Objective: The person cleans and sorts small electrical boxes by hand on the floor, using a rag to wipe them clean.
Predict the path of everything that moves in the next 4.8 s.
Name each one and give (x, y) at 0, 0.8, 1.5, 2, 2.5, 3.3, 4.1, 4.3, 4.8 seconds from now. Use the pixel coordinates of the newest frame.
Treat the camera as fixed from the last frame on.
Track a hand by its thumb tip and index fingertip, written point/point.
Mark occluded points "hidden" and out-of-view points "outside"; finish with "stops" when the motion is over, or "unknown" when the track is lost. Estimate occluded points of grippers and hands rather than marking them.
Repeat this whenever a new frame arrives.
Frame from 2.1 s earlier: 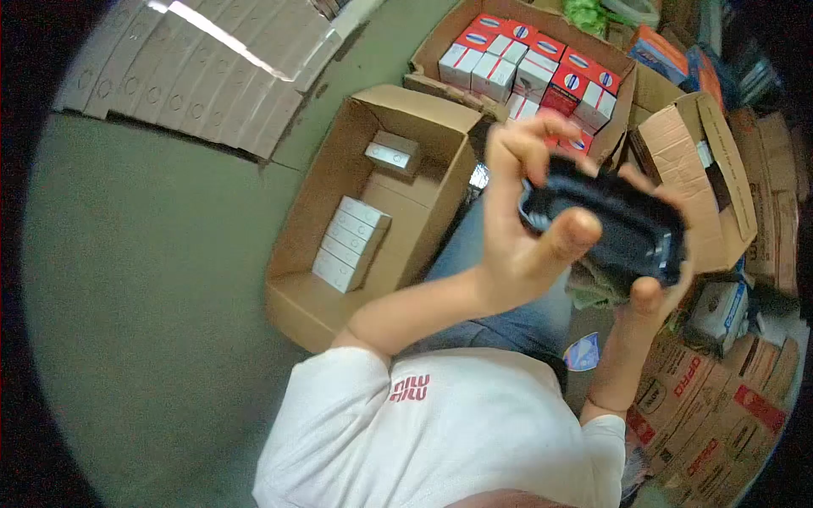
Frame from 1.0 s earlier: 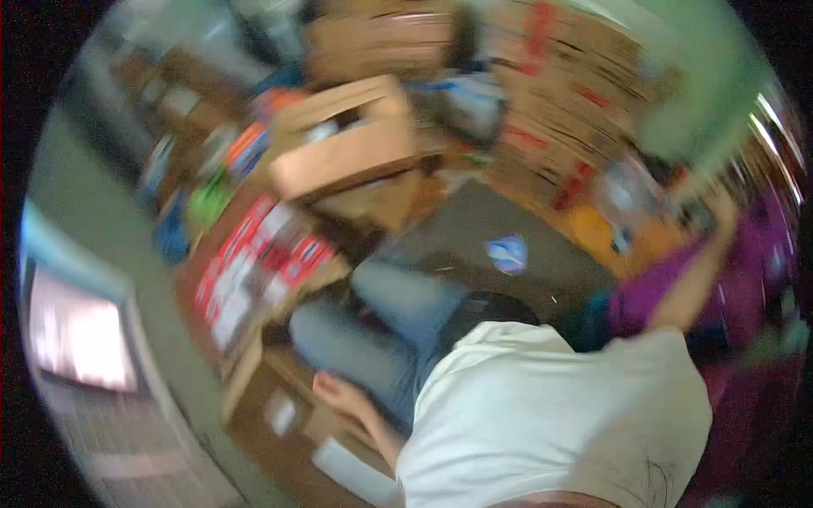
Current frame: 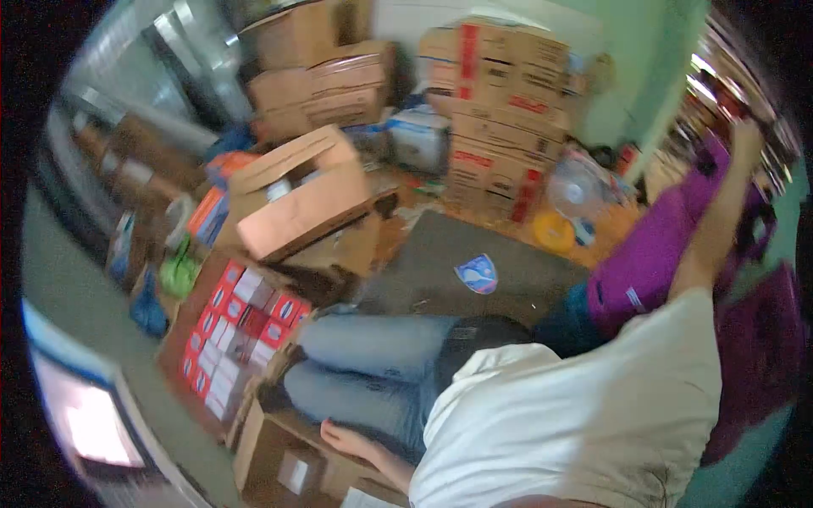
grey-green rag: hidden (256, 401) (255, 405) (262, 462) (189, 409) (190, 414) (197, 427) (201, 412) (219, 403)
white square plastic electrical box: (296, 474) (296, 474) (307, 507) outside (189, 426) (217, 418) (214, 431) (216, 425) (248, 437)
left hand: (323, 426)/(325, 420) (314, 475)/(317, 474) (306, 507)/(317, 506) outside (206, 456)/(211, 442) (221, 436)/(218, 418) (219, 450)/(214, 432) (217, 444)/(214, 429) (248, 459)/(250, 445)
right hand: (714, 106)/(732, 106) (245, 394)/(245, 398) (241, 385)/(246, 396) (246, 439)/(248, 457) (182, 418)/(181, 414) (205, 426)/(193, 411) (215, 435)/(198, 429) (207, 418)/(192, 404) (223, 405)/(216, 394)

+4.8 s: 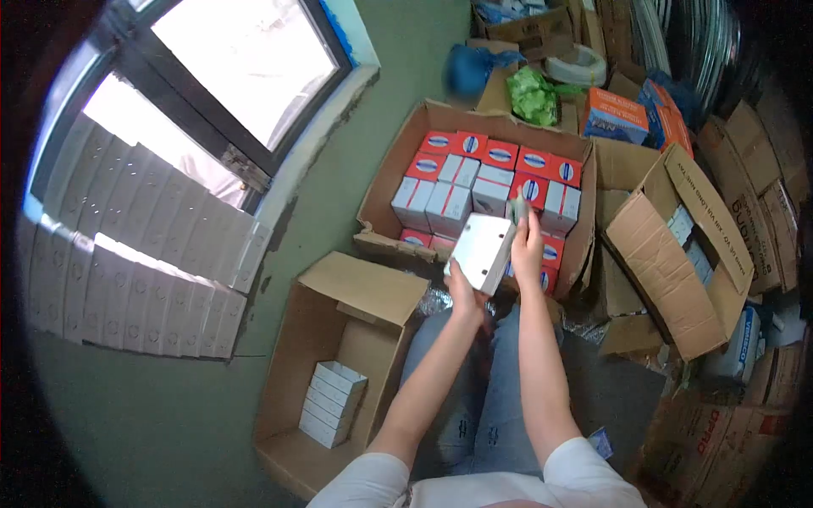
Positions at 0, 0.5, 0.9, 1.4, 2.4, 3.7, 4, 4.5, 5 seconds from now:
grey-green rag: (518, 211) (507, 187) (451, 192) (478, 198) (432, 216) (460, 189) (446, 201) (466, 184) (457, 194)
white square plastic electrical box: (481, 253) (472, 197) (478, 199) (460, 220) (453, 201) (441, 210) (438, 207) (450, 198) (453, 203)
left hand: (451, 256)/(467, 252) (418, 203)/(441, 193) (429, 197)/(454, 198) (432, 192)/(453, 201) (406, 202)/(424, 199) (408, 194)/(429, 198) (412, 190)/(435, 199) (408, 195)/(440, 209) (428, 192)/(440, 212)
right hand: (521, 219)/(527, 203) (509, 194)/(512, 180) (451, 202)/(452, 194) (468, 194)/(477, 188) (427, 219)/(427, 210) (464, 204)/(456, 186) (454, 209)/(442, 191) (475, 200)/(463, 184) (466, 217)/(452, 197)

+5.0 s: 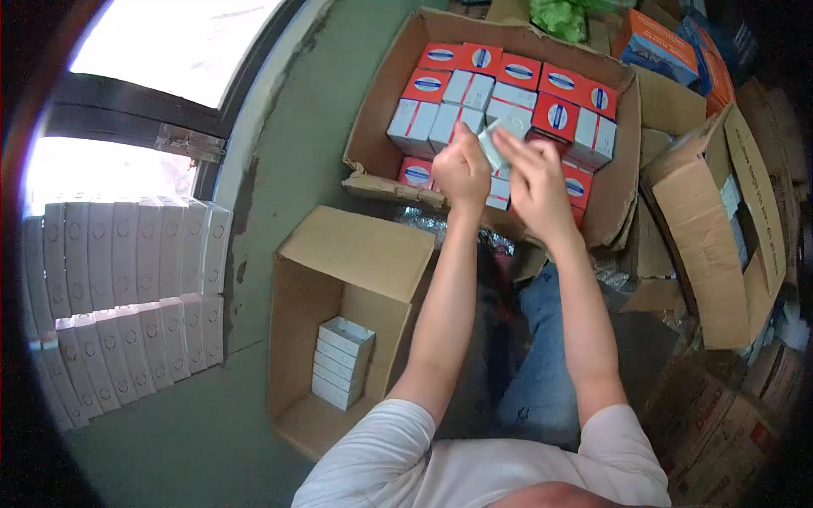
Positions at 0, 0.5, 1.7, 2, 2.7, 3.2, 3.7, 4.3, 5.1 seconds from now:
grey-green rag: (507, 133) (473, 154) hidden hidden (472, 155) hidden hidden hidden hidden
white square plastic electrical box: (498, 144) (488, 134) (491, 146) (481, 145) (486, 133) (488, 140) (488, 141) (530, 153) (496, 145)
left hand: (461, 128)/(478, 155) (439, 135)/(466, 154) (442, 130)/(477, 146) (430, 129)/(459, 149) (432, 132)/(467, 151) (431, 131)/(471, 145) (435, 128)/(473, 142) (530, 160)/(537, 135) (430, 133)/(481, 139)
right hand: (521, 168)/(500, 138) (498, 167)/(471, 139) (518, 147)/(504, 121) (501, 156)/(491, 125) (485, 174)/(463, 141) (501, 159)/(483, 127) (521, 148)/(506, 113) (554, 140)/(542, 117) (527, 144)/(516, 119)

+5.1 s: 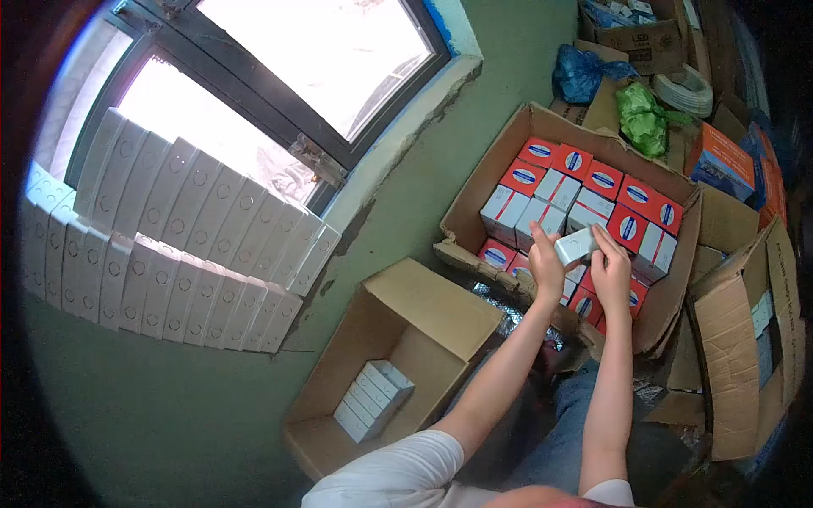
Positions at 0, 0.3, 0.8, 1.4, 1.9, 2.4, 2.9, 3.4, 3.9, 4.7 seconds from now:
grey-green rag: hidden (575, 240) (579, 239) (584, 237) (584, 236) (600, 234) (592, 235) (503, 297) (388, 362) (342, 363)
white square plastic electrical box: (577, 246) (571, 247) (575, 248) (573, 243) (576, 238) (563, 238) (568, 247) (535, 244) (372, 368) (346, 361)
left hand: (529, 225)/(566, 239) (537, 223)/(571, 244) (529, 221)/(558, 236) (550, 216)/(561, 242) (550, 221)/(566, 219) (522, 228)/(544, 218) (541, 237)/(557, 234) (512, 249)/(521, 273) (346, 360)/(363, 353) (317, 354)/(329, 349)
right hand: (601, 251)/(597, 227) (587, 255)/(579, 231) (603, 253)/(602, 228) (580, 258)/(577, 230) (585, 248)/(590, 221) (592, 246)/(601, 228) (582, 255)/(587, 235) (547, 258)/(549, 245) (379, 360)/(375, 337) (359, 381)/(339, 366)

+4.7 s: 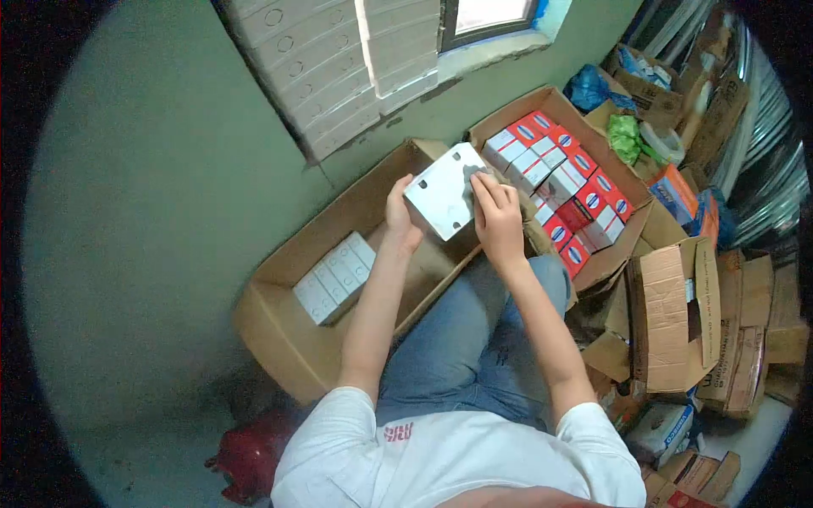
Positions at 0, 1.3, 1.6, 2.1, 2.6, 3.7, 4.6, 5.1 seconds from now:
grey-green rag: (474, 180) (494, 169) (488, 183) (503, 207) (534, 184) (496, 186) (487, 192) (480, 199)
white square plastic electrical box: (448, 190) (451, 188) (444, 185) (454, 186) (490, 174) (479, 179) (491, 185) (493, 190)
left hand: (408, 177)/(429, 174) (389, 171)/(420, 176) (376, 173)/(416, 184) (470, 219)/(463, 200) (460, 169)/(455, 164) (466, 187)/(468, 175) (460, 188)/(462, 178) (456, 186)/(463, 180)
right hand: (479, 206)/(472, 181) (494, 170)/(495, 167) (494, 180)/(492, 177) (494, 178)/(494, 181) (532, 174)/(537, 167) (490, 204)/(491, 200) (504, 170)/(502, 167) (496, 174)/(494, 173)

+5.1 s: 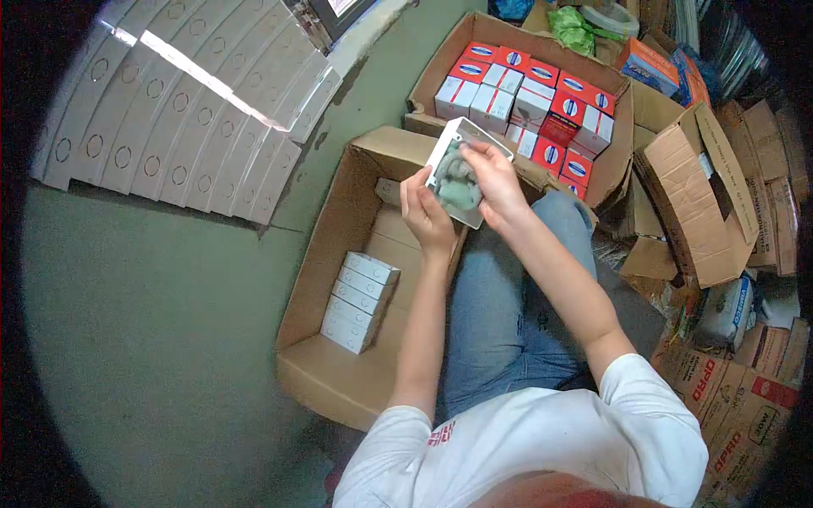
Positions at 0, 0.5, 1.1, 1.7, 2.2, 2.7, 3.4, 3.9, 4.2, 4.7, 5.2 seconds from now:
grey-green rag: (456, 182) (442, 200) (448, 216) (455, 204) (492, 164) (499, 177) (527, 184) (557, 172) (560, 176) (551, 175) (556, 180)
white square plastic electrical box: (465, 169) (458, 169) (450, 172) (459, 171) (468, 185) (477, 189) (460, 176) (456, 14) (384, 0) (368, 10) (362, 10)
left hand: (423, 186)/(428, 171) (413, 191)/(420, 174) (403, 185)/(411, 172) (422, 183)/(428, 169) (428, 181)/(438, 171) (435, 180)/(445, 172) (407, 172)/(413, 161) (432, 40)/(444, 18) (380, 27)/(401, 4) (381, 43)/(382, 16) (428, 385)/(441, 398)
right hand: (460, 148)/(458, 146) (435, 214)/(434, 195) (452, 233)/(458, 213) (463, 207)/(459, 187) (504, 159)/(507, 153) (506, 166)/(507, 150) (528, 180)/(512, 164) (567, 166)/(546, 164) (569, 164)/(550, 162) (563, 163)/(544, 161) (564, 167)/(547, 169)

